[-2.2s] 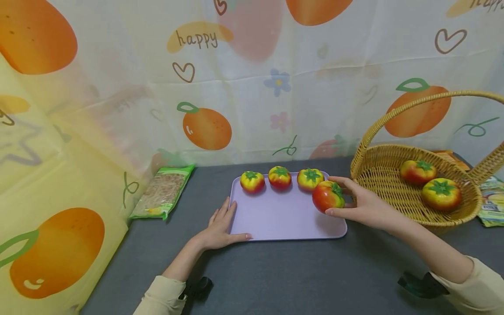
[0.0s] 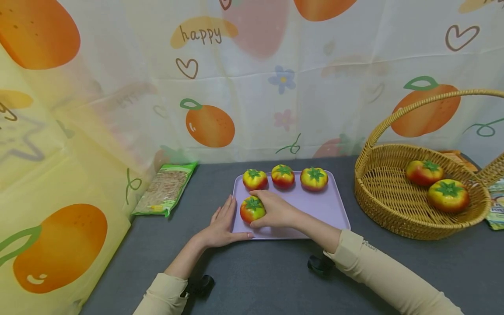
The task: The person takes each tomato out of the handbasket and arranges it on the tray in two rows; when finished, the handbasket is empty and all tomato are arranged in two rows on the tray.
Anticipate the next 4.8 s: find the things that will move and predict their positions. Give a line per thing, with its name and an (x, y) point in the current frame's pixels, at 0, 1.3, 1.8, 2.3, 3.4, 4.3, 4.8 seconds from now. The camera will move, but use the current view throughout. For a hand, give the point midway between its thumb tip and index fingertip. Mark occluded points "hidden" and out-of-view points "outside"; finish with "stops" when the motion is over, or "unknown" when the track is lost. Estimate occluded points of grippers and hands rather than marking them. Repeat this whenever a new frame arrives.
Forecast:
right hand: (246, 207) (263, 204) (283, 204) (310, 204) (367, 188) (410, 185) (426, 186)

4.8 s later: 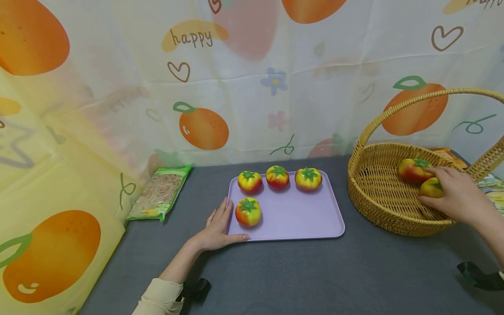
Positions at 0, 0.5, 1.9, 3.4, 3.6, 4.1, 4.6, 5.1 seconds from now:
red and yellow tomato: (437, 192) (436, 193) (408, 192) (336, 199) (323, 202) (298, 208) (284, 209) (279, 210)
right hand: (417, 184) (426, 188) (393, 189) (325, 197) (312, 201) (288, 208) (274, 209) (269, 209)

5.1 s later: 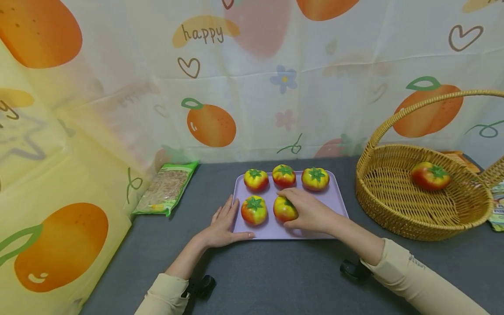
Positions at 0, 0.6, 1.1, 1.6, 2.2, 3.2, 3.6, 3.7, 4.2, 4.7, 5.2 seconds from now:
right hand: (275, 208) (274, 209) (274, 209) (276, 209) (303, 200) (378, 180) (397, 175) (402, 174) (415, 172) (418, 172) (420, 172)

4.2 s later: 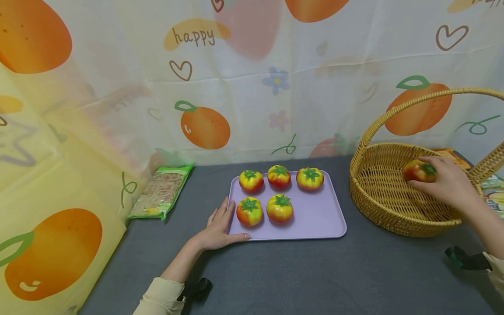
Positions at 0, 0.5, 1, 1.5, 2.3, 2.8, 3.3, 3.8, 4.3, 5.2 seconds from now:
red and yellow tomato: (421, 173) (420, 173) (419, 172) (419, 173) (394, 178) (382, 177) (359, 186) (334, 199) (321, 207) (314, 208)
right hand: (407, 170) (410, 170) (412, 170) (410, 171) (386, 175) (375, 176) (352, 186) (324, 198) (311, 207) (305, 208)

